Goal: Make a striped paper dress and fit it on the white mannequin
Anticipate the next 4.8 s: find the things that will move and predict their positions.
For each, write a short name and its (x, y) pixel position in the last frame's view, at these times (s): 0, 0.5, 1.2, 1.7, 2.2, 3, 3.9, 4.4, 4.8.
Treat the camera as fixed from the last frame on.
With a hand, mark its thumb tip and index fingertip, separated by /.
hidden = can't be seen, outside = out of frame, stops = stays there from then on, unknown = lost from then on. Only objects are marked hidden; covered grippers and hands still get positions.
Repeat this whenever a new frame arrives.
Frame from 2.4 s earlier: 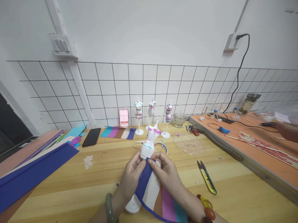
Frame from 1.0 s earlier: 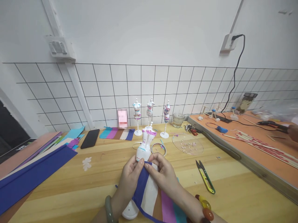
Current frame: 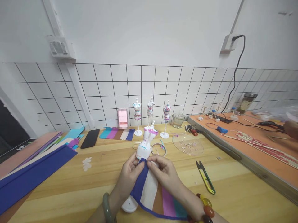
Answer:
left hand: (147, 161)/(148, 150) (146, 160)/(148, 151) (145, 160)/(148, 151) (140, 156)/(147, 153) (142, 156)/(147, 150) (147, 159)/(147, 148) (145, 160)/(146, 147) (145, 160)/(145, 145) (145, 160)/(147, 147)
right hand: (148, 162)/(145, 163) (146, 163)/(149, 163) (146, 162)/(150, 163) (145, 163)/(147, 159) (145, 163)/(144, 159) (145, 165)/(143, 158) (147, 164)/(144, 168) (146, 164)/(144, 166) (146, 163)/(146, 166)

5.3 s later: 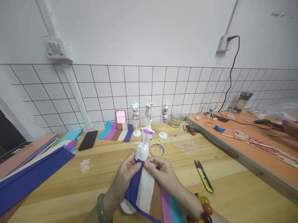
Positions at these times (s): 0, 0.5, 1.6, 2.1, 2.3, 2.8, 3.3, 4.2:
left hand: (145, 162)/(147, 151) (146, 163)/(148, 152) (140, 158)/(147, 157) (143, 161)/(149, 156) (145, 161)/(150, 155) (145, 164)/(151, 155) (144, 164)/(150, 156) (142, 159)/(146, 150)
right hand: (144, 163)/(145, 167) (144, 165)/(145, 169) (145, 165)/(143, 168) (146, 166)/(144, 169) (145, 168)/(142, 169) (145, 167)/(145, 169) (145, 165)/(148, 168) (144, 170)/(141, 156)

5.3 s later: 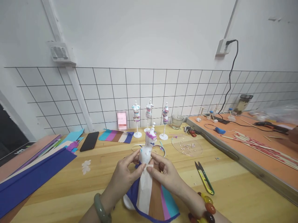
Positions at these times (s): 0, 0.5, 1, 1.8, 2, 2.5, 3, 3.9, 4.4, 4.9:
left hand: (144, 165)/(142, 149) (143, 162)/(142, 147) (145, 164)/(144, 148) (143, 164)/(142, 147) (143, 163)/(142, 148) (143, 166)/(143, 149) (146, 164)/(146, 150) stops
right hand: (147, 167)/(142, 153) (146, 166)/(146, 148) (147, 166)/(146, 149) (147, 168)/(144, 170) (147, 167)/(144, 169) (148, 166)/(148, 167) (147, 166)/(149, 168) (148, 165)/(147, 168) stops

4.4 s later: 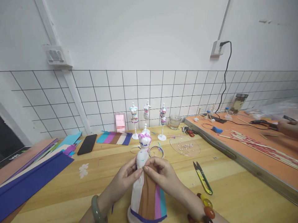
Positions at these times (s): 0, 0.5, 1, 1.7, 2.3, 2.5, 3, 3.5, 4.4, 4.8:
left hand: (143, 169)/(146, 152) (142, 168)/(145, 152) (141, 167)/(144, 151) (142, 168)/(145, 152) (142, 168)/(145, 153) (142, 168)/(145, 152) (142, 166)/(147, 152) (143, 166)/(147, 154) (143, 165)/(140, 149) (141, 164)/(137, 149)

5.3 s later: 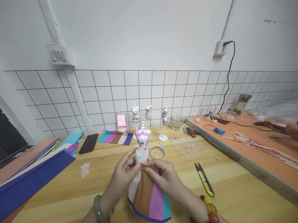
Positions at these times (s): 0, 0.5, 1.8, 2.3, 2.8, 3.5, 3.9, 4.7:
white mannequin with pink marks: (142, 154) (143, 154) (144, 156) (131, 146) (119, 143) (116, 138) (127, 144) (129, 144)
striped paper skirt: (148, 193) (148, 194) (151, 194) (138, 184) (126, 157) (118, 173) (130, 181) (135, 180)
left hand: (141, 163)/(138, 149) (142, 163)/(139, 148) (143, 164)/(140, 150) (131, 153)/(129, 140) (120, 147)/(119, 141) (115, 145)/(118, 134) (124, 153)/(127, 137) (129, 155)/(129, 137)
right hand: (146, 169)/(144, 170) (146, 169)/(142, 170) (147, 167)/(149, 169) (142, 155)/(142, 155) (112, 190)/(108, 191) (129, 164)/(124, 159) (133, 153)/(136, 155) (132, 157)/(138, 163)

